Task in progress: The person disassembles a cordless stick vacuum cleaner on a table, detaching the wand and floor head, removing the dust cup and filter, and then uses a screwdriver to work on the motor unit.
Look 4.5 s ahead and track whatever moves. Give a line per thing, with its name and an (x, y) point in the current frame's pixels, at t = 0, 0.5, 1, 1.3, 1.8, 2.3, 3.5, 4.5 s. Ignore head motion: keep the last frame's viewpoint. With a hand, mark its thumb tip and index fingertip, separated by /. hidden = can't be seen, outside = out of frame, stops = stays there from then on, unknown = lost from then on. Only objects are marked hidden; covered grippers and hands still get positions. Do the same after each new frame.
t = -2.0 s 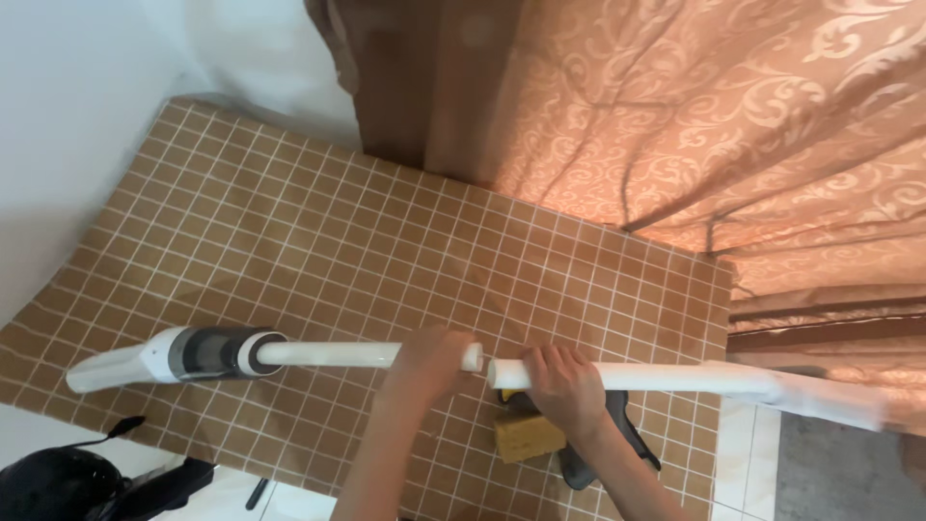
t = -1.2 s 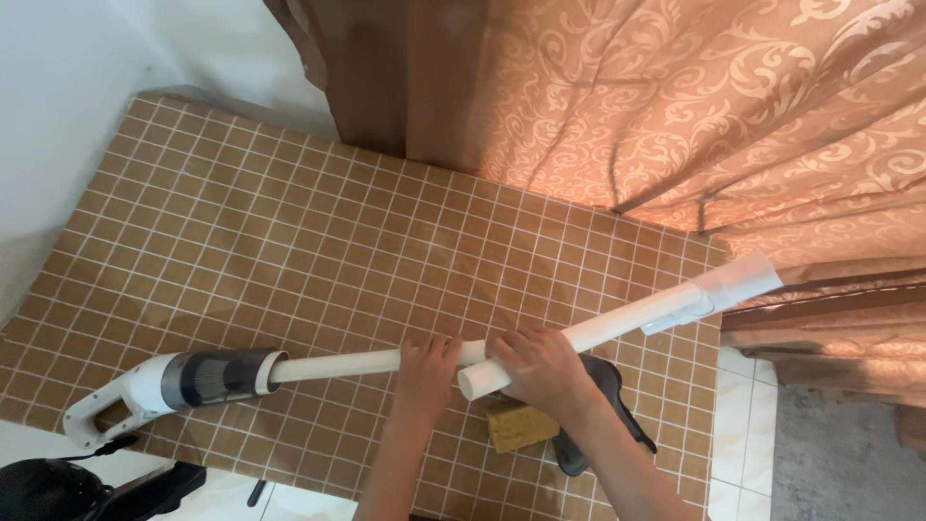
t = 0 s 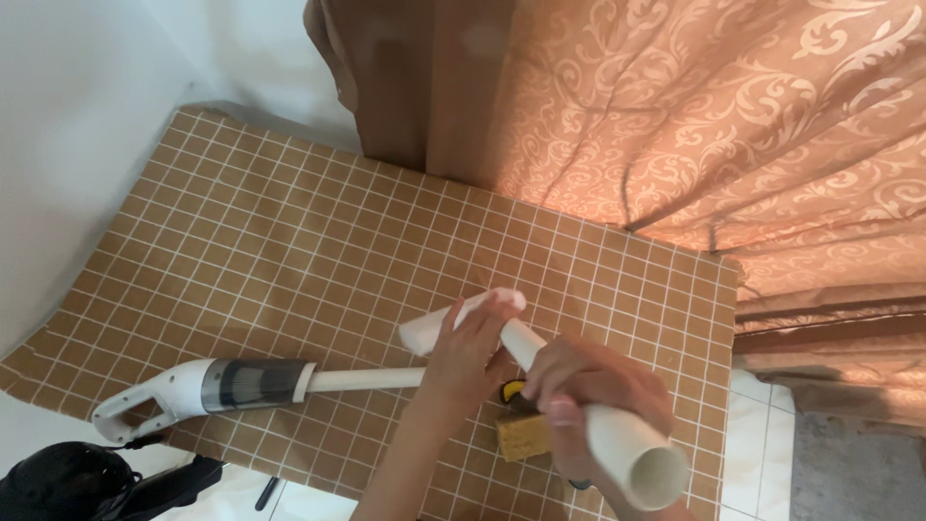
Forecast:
white extension tube: (576, 398) (564, 297) (523, 333) (550, 369) (570, 380) (570, 391) (580, 376) (581, 400)
white vacuum floor head: (460, 320) (339, 365) (307, 354) (344, 337) (377, 317) (370, 323) (358, 398) (369, 396)
left hand: (508, 355)/(517, 306) (458, 327)/(453, 295) (450, 338)/(466, 313) (480, 354)/(483, 335) (429, 367)/(401, 300) (396, 367)/(397, 315) (436, 396)/(435, 375) (453, 403)/(457, 384)
right hand: (552, 393)/(561, 393) (650, 278)/(633, 280) (516, 323)/(529, 315) (486, 334)/(491, 325) (485, 343)/(517, 344) (488, 372)/(494, 340) (472, 380)/(475, 365) (469, 419)/(473, 392)

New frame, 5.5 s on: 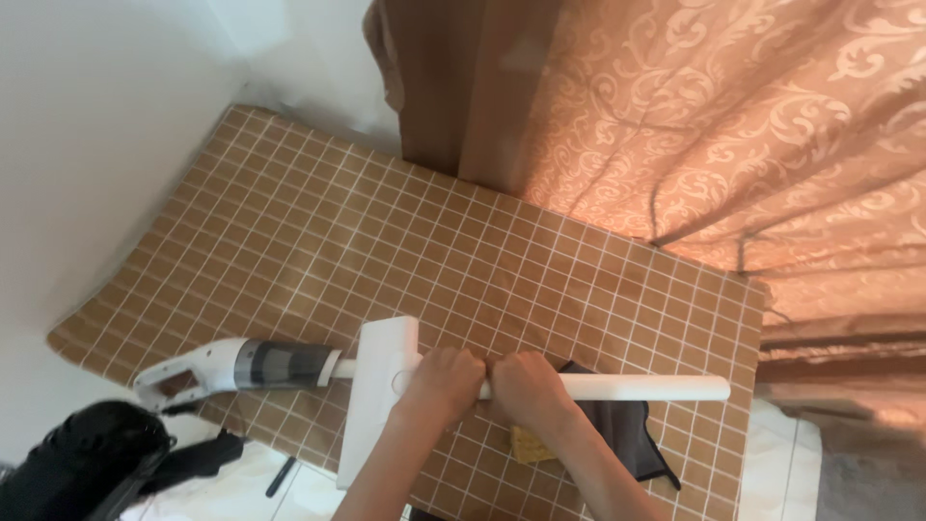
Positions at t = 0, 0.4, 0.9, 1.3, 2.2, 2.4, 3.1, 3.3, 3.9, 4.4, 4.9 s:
white extension tube: (608, 386) (616, 372) (613, 370) (611, 392) (605, 368) (607, 401) (626, 356) (602, 346) (608, 352) (637, 323) (654, 311)
white vacuum floor head: (379, 397) (378, 401) (373, 403) (372, 402) (367, 406) (373, 398) (398, 435) (379, 424) (373, 417) (436, 393) (472, 390)
left hand: (468, 384)/(469, 382) (468, 396)/(468, 380) (466, 404)/(462, 378) (468, 406)/(465, 386) (454, 402)/(454, 384) (463, 400)/(461, 392) (463, 405)/(462, 392) (455, 406)/(454, 385) (430, 380)/(435, 367) (458, 388)/(456, 360) (486, 370)/(471, 354)
right hand: (491, 396)/(502, 383) (493, 370)/(497, 369) (479, 396)/(482, 354) (480, 410)/(490, 387) (483, 382)/(477, 356) (477, 418)/(483, 367) (487, 368)/(491, 363) (485, 373)/(480, 355) (548, 361)/(536, 323) (581, 336)/(578, 311) (583, 337)/(583, 305)

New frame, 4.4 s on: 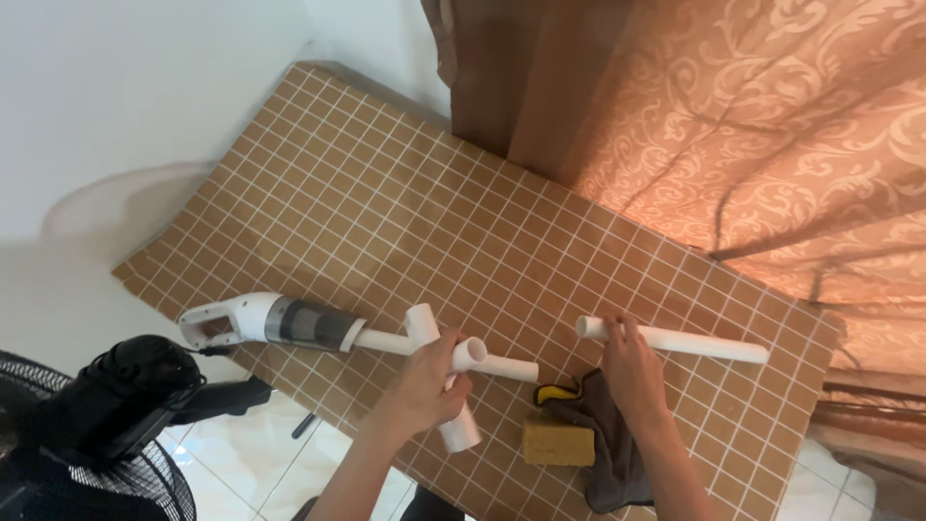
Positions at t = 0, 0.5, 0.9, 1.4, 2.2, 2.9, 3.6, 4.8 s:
white extension tube: (673, 340) (696, 334) stops
white vacuum floor head: (441, 378) (478, 381) (494, 373) (481, 350) (535, 306) (600, 324) (566, 323) (722, 407)
dark gray cloth: (608, 441) (608, 441) (608, 441) (608, 441) (608, 441) (608, 441) (608, 441) (641, 452)
yellow sponge: (558, 443) (558, 443) (558, 443) (558, 443) (558, 443) (558, 443) (558, 443) (590, 456)
left hand: (464, 377)/(466, 348) (496, 364)/(484, 345) (481, 341)/(464, 319) (429, 333)/(434, 313) (468, 339)/(460, 312) (508, 385)/(512, 358) (494, 390)/(504, 354) (610, 442)/(611, 404)
right hand: (608, 344)/(609, 316) (611, 345)/(616, 311) (543, 339)/(542, 331) (530, 336)/(503, 349) (552, 337)/(564, 305) (607, 341)/(624, 319) (575, 344)/(598, 316) (731, 431)/(749, 416)

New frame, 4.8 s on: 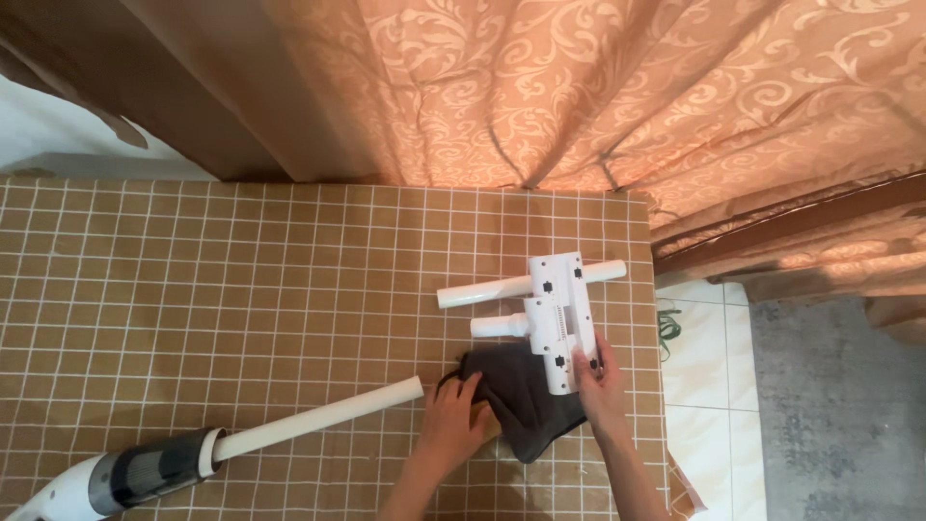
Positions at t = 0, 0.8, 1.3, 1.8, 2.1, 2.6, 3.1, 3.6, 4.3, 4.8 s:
white vacuum floor head: (563, 323) (515, 307) (503, 332) (488, 362) (455, 393) (439, 398) (482, 432) (528, 436) (501, 419) (501, 419)
dark gray cloth: (524, 397) (344, 319) (265, 347) stops
yellow sponge: (489, 423) (382, 332) (249, 303) stops
orange and black screwdriver: hidden (493, 398) (493, 398) (495, 396) (496, 394) (498, 392) (540, 371) (532, 352) (543, 335) (543, 335)
left hand: (490, 406)/(479, 370) (309, 347)/(310, 339) (388, 390)/(375, 365) (428, 444)/(421, 428) (441, 454)/(426, 411) (410, 439)/(409, 406) (440, 454)/(454, 418) (477, 455)/(494, 413) (379, 433)/(369, 408) (240, 484)/(223, 460)
right hand: (574, 341)/(587, 318) (533, 325)/(533, 303) (521, 341)/(520, 314) (510, 369)/(508, 340) (481, 398)/(476, 368) (486, 400)/(486, 376) (546, 387)/(542, 361) (547, 363)/(540, 337) (457, 368)/(451, 349) (339, 429)/(306, 394)

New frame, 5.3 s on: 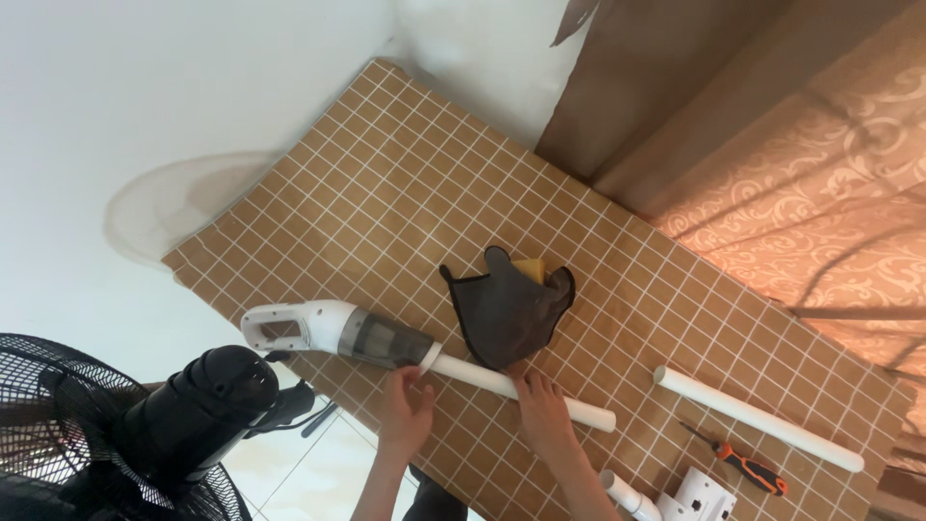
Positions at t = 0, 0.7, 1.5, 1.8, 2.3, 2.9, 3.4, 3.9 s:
white handheld vacuum body with gray dust cup: (342, 329) (344, 314) (386, 285) (419, 281) (469, 282) (444, 288) (438, 300) (481, 318)
white extension tube: (518, 392) (518, 409) (554, 443) (591, 453) (632, 489) (602, 498) (608, 516) outside
left hand: (434, 378)/(420, 356) (415, 346)/(400, 335) (472, 353)/(445, 333) (510, 364)/(490, 332) (547, 364)/(520, 324) (520, 363)/(486, 334) (523, 390)/(504, 343) (562, 433)/(546, 346)
right hand: (514, 398)/(509, 363) (482, 404)/(495, 384) (523, 431)/(540, 409) (530, 413)/(546, 387) (549, 415)/(567, 389) (537, 437)/(546, 419) (540, 459)/(539, 432) (540, 493)/(522, 454)

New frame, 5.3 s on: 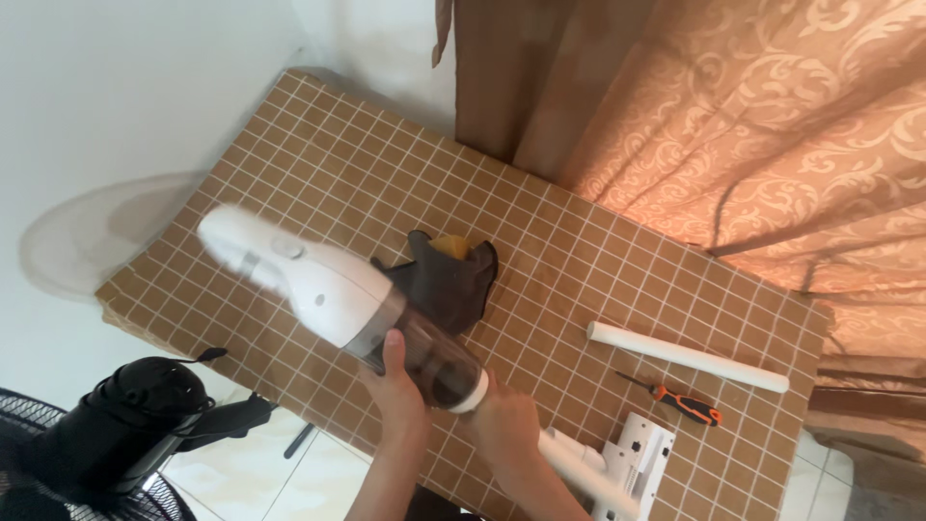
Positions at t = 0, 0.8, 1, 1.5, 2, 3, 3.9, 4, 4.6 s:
white handheld vacuum body with gray dust cup: (349, 307) (335, 324) (368, 327) (444, 334) (487, 345) (459, 353) (374, 332) (369, 331) (380, 316)
white extension tube: (561, 456) (592, 376) (589, 352) (616, 326) (629, 311) (617, 299) stops
left hand: (393, 332)/(380, 318) (368, 342)/(356, 338) (396, 353)/(379, 347) (473, 377)/(440, 348) (516, 399)/(459, 350) (493, 402)/(457, 367) (394, 372)/(358, 324) (393, 368)/(353, 322) (409, 353)/(371, 305)
right hand: (459, 408)/(478, 381) (571, 347)/(584, 338) (628, 330)/(639, 315) (694, 310)/(695, 308) (691, 287)/(687, 293) (530, 362)/(523, 340) (384, 424)/(422, 347) (382, 422)/(423, 345) (401, 403)/(443, 325)

